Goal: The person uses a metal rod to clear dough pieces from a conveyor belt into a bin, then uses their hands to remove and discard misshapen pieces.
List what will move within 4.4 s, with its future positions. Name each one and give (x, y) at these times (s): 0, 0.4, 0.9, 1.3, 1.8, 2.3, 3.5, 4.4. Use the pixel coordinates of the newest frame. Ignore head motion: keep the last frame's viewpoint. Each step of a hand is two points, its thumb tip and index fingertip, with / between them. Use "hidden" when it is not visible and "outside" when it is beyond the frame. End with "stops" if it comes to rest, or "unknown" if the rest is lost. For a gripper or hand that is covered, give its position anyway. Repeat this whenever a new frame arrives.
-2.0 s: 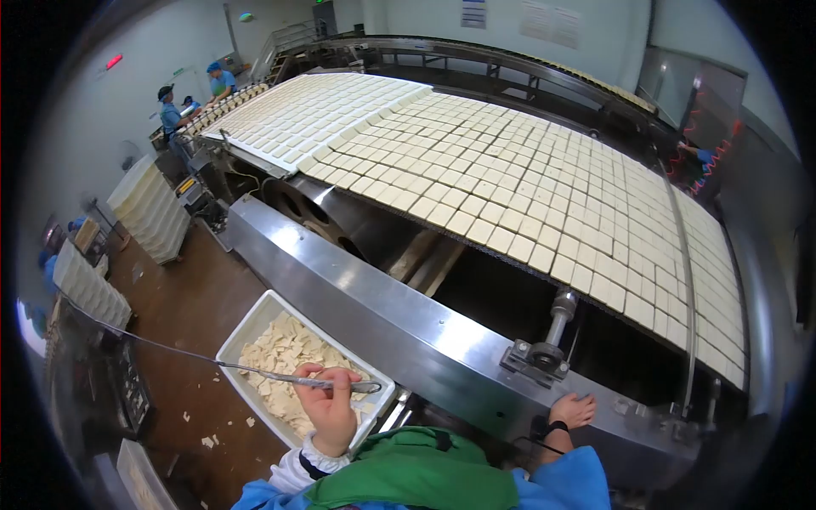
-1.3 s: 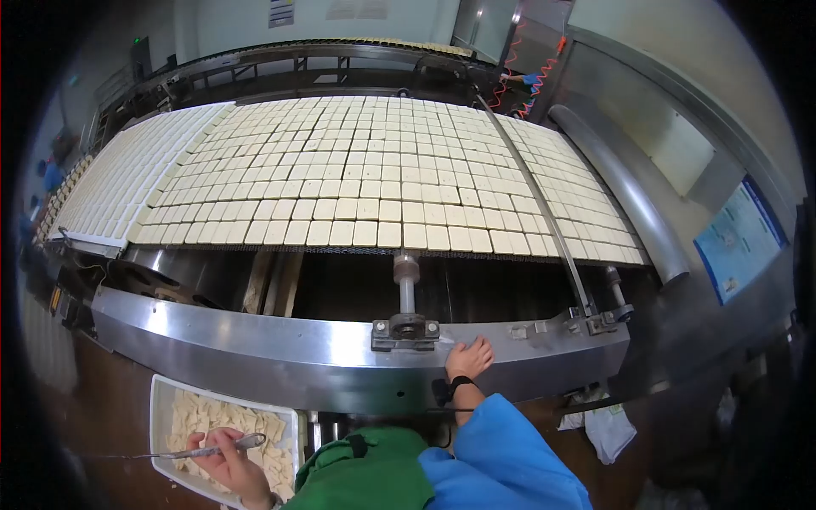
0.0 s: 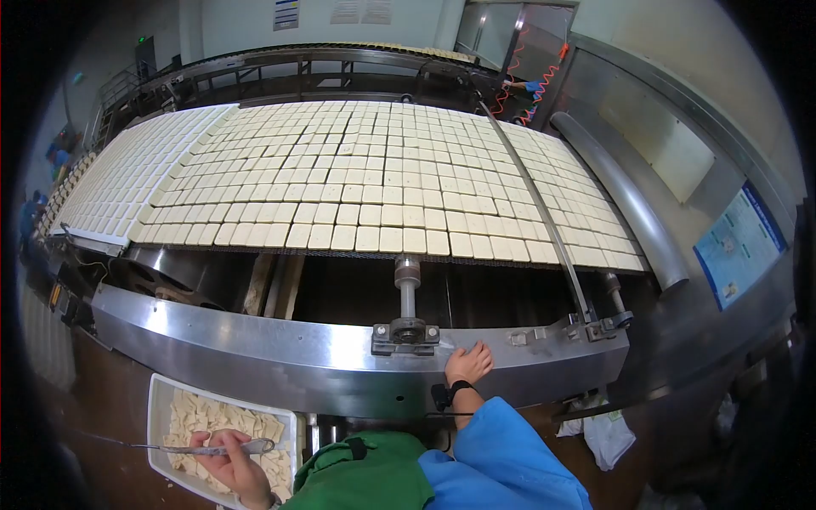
long thin metal hook rod: (138, 445) (126, 432) (136, 398) (100, 320) (94, 415) (82, 414) (66, 371) (55, 356)
left hand: (223, 437)/(203, 424) (203, 428)/(186, 416) (198, 410)/(182, 400) (184, 410)/(176, 412) (145, 405)/(141, 406) (128, 401)/(123, 400) (109, 376)/(104, 375) (98, 368)/(93, 364)
right hand: (464, 350)/(481, 342) (449, 351)/(467, 342) (433, 351)/(451, 342) (419, 351)/(438, 343) (402, 351)/(420, 343) (385, 351)/(404, 343) unknown

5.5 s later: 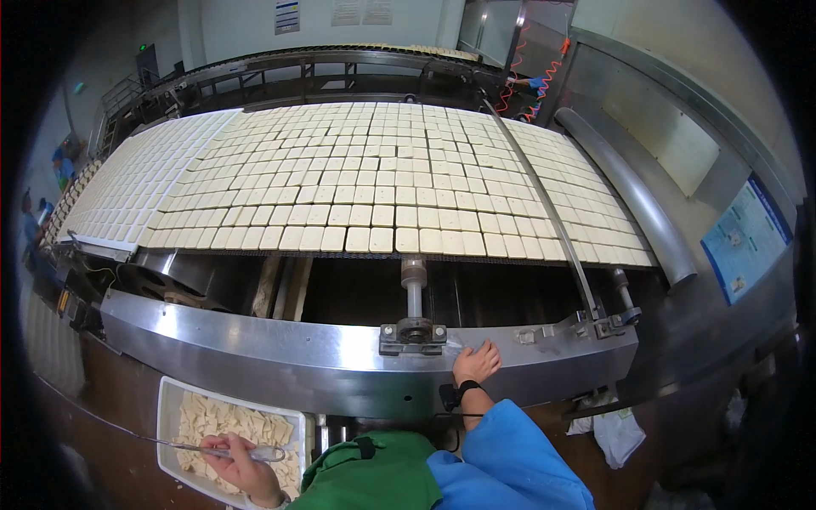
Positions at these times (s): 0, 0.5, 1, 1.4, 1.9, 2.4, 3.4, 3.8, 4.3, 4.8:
long thin metal hook rod: (131, 433) (121, 420) (110, 406) (101, 397) (91, 388) (84, 379) (71, 362) (90, 385) hidden hidden
left hand: (228, 435)/(217, 432) (205, 428)/(199, 427) (188, 418)/(181, 416) (173, 410)/(168, 411) (158, 405)/(152, 402) (147, 400)/(140, 395) (124, 385)/(118, 381) (117, 391)/(110, 386) (98, 385)/(92, 384) (90, 379)/(82, 374)
right hand: (472, 349)/(489, 340) (456, 350)/(475, 341) (440, 350)/(459, 342) (427, 351)/(446, 342) (410, 351)/(429, 343) (393, 352)/(413, 343) (360, 352)/(380, 343) (350, 355)/(368, 348) (346, 355)/(363, 349) (326, 356)/(343, 350)

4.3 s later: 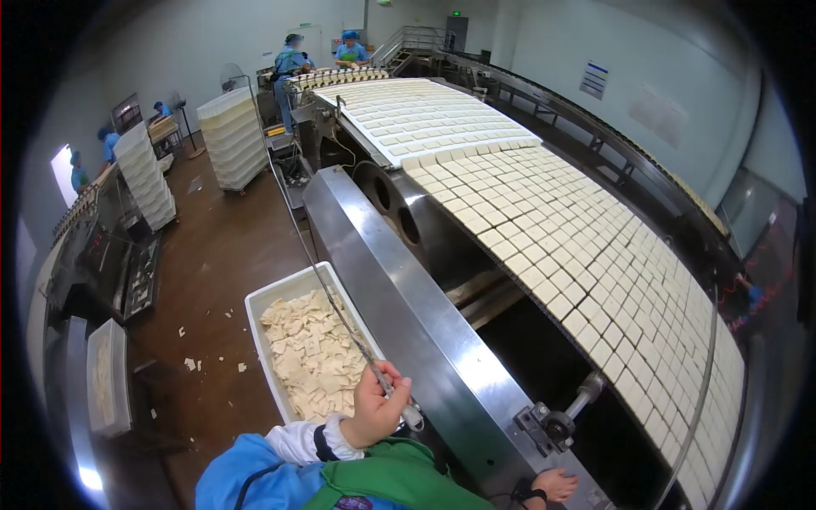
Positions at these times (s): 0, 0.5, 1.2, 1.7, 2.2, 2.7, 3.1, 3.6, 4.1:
long thin metal hook rod: (312, 265) (299, 243) (235, 206) (305, 219) (307, 181) (304, 163) (308, 157) (329, 151) (372, 146)
left hand: (407, 383)/(396, 374) (390, 359)/(378, 342) (354, 318)/(348, 304) (343, 303)/(339, 286) (335, 283)/(334, 268) (328, 265)/(326, 249) (325, 255)/(324, 241) (325, 234)/(327, 224) (327, 224)/(332, 217)
right hand: (566, 474)/(579, 479) (556, 465)/(569, 470) (544, 449)/(559, 455) (536, 439)/(550, 445) (526, 427)/(541, 433) (517, 415)/(531, 422) (509, 405)/(523, 411) (500, 392)/(515, 399) (490, 378)/(505, 385)

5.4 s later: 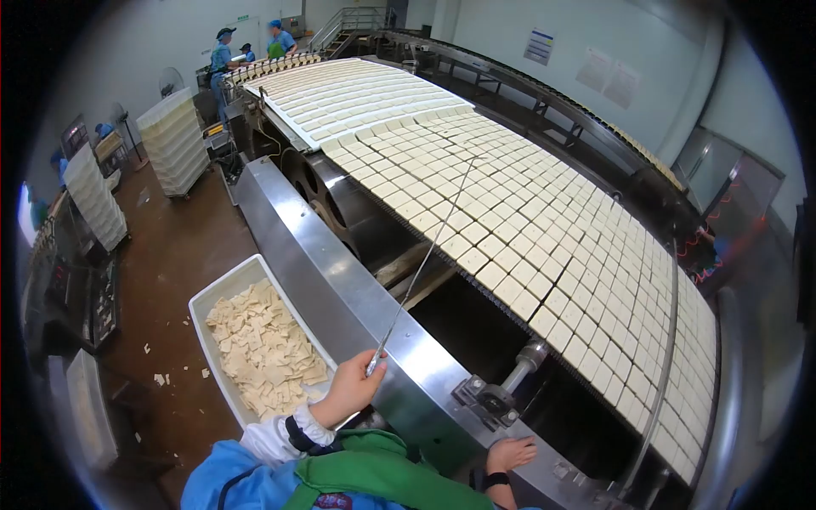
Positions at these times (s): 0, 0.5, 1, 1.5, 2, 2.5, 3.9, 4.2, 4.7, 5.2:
long thin metal hook rod: (428, 252) (432, 185) (431, 165) (405, 150) (397, 154) (398, 152) (395, 146) (391, 141) (361, 130) (370, 136)
bunch of pale dough squares: hidden hidden (462, 135) (435, 115) (428, 123) (434, 124) (434, 125) (436, 122) (401, 110) (413, 121)
left hand: (384, 364)/(383, 355) (402, 231)/(403, 223) (398, 202)/(404, 191) (380, 189)/(386, 188) (367, 185)/(370, 180) (359, 182)/(367, 175) (357, 170)/(366, 165) (354, 165)/(363, 164) (324, 158)/(330, 153) (330, 161)/(339, 157)
right hand: (516, 441)/(534, 439) (506, 429)/(522, 425) (491, 419)/(507, 415) (479, 409)/(496, 404) (469, 397)/(485, 392) (456, 386)/(473, 381) (422, 351)/(437, 347) (415, 345)/(431, 341) (404, 333)/(420, 330) (393, 321)/(408, 319)

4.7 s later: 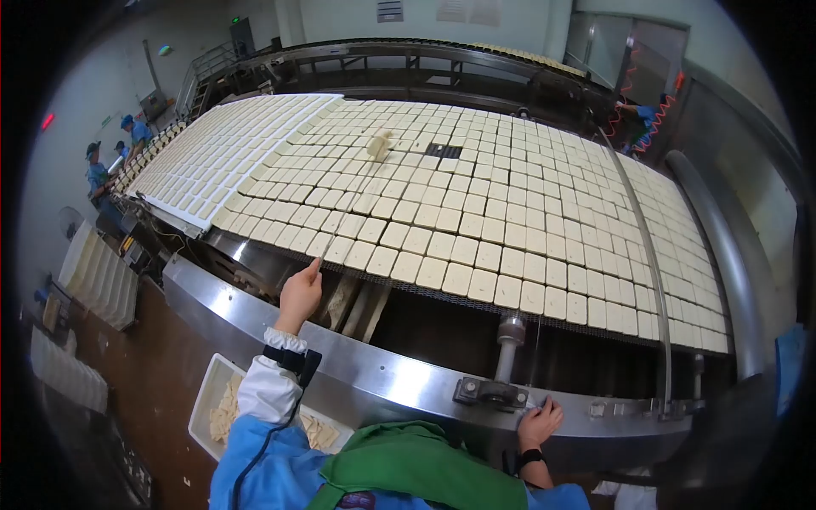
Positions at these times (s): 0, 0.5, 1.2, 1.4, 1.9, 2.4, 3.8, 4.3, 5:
long thin metal hook rod: (349, 203) (368, 207) (282, 199) (209, 245) (147, 402) (136, 399) (273, 188) (308, 189) (270, 186)
bunch of pale dough squares: (380, 145) (401, 155) (321, 123) (225, 157) (148, 354) (138, 353) hidden hidden hidden
pale dough piece: hidden hidden hidden hidden hidden hidden (334, 135) (334, 135) (294, 132)
left hand: (319, 273)/(319, 258) (330, 272)/(336, 257) (268, 282)/(275, 269) (215, 333)/(219, 321) (146, 461)/(144, 454) (129, 450)/(131, 453) (241, 253)/(246, 241) (269, 250)/(277, 237) (241, 242)/(246, 233)
right hand: (538, 411)/(550, 398) (522, 409)/(535, 397) (499, 404)/(513, 391) (492, 404)/(507, 388) (476, 403)/(492, 389) (462, 401)/(479, 385) (409, 385)/(427, 371) (389, 379)/(407, 367) (364, 371)/(380, 357)

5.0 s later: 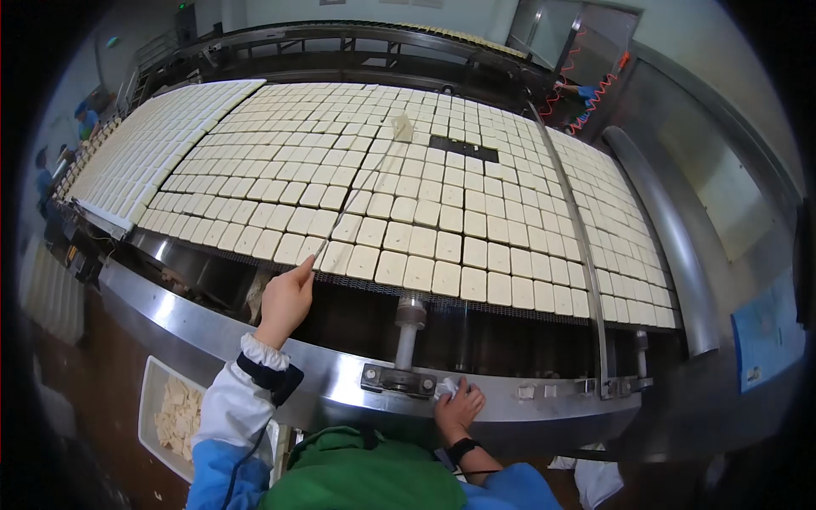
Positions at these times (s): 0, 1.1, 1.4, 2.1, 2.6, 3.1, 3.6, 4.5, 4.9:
long thin metal hook rod: (354, 196) (228, 195) (98, 294) (96, 422) (204, 192) (345, 155) (345, 155) (272, 137) (124, 181)
pale dough piece: (402, 129) (254, 105) (77, 204) hidden hidden hidden hidden hidden hidden
pale dough square: hidden hidden hidden hidden (406, 120) (406, 120) (406, 116) (358, 60) (147, 79)
left hand: (312, 274)/(313, 260) (202, 297)/(215, 290) (128, 388)/(130, 381) (116, 481)/(113, 476) (152, 327)/(152, 309) (274, 228)/(284, 205) (277, 224)/(288, 201) (215, 217)/(228, 215) (104, 299)/(108, 290)
right hand: (449, 395)/(465, 378) (407, 392)/(424, 376) (394, 391)/(409, 373) (384, 386)/(399, 369) (382, 386)/(403, 369) (360, 382)/(382, 366) (343, 378)/(364, 363) (305, 371)/(325, 355) (289, 371)/(308, 355)

